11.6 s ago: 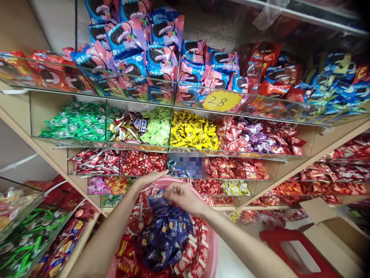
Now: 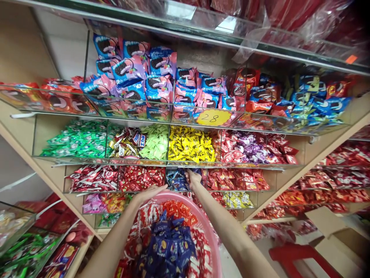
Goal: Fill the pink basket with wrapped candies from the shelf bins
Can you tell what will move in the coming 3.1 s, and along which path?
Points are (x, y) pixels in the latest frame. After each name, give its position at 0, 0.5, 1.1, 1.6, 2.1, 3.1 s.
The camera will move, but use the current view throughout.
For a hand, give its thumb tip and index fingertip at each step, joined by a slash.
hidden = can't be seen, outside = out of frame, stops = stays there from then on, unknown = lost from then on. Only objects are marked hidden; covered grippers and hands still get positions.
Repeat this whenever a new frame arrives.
pink plastic basket: (168, 241) (169, 238) (167, 244) (164, 247) (164, 249) (163, 246)
dark blue candy packet: (186, 175) (186, 175) (187, 177) (181, 210) (179, 228) (176, 228)
right hand: (188, 167)/(187, 172) (187, 165)/(187, 166) (186, 179)/(186, 184) (187, 219)/(190, 224) (188, 239)/(191, 245) (181, 238)/(182, 239)

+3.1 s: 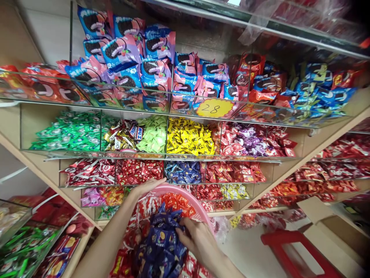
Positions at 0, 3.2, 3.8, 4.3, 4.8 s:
right hand: (180, 229)/(180, 230) (190, 241)/(186, 243) (189, 246)/(183, 253) (190, 213)/(185, 212) (187, 174)/(185, 174)

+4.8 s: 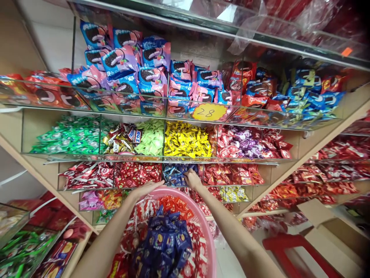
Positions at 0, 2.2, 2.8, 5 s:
pink plastic basket: (162, 239) (160, 243) (162, 239) (159, 247)
right hand: (185, 176)/(183, 176) (133, 259)/(140, 248) (188, 179)/(187, 180) (191, 234)/(194, 240)

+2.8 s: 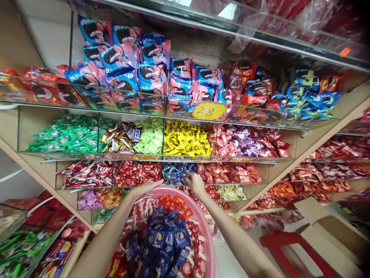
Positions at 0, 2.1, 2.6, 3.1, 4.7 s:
pink plastic basket: (161, 237) (158, 245) (158, 244) (158, 245) hidden
right hand: (187, 178)/(186, 179) (191, 232)/(193, 238) (186, 233)/(187, 236) (145, 219)/(143, 221) (139, 240)/(143, 237)

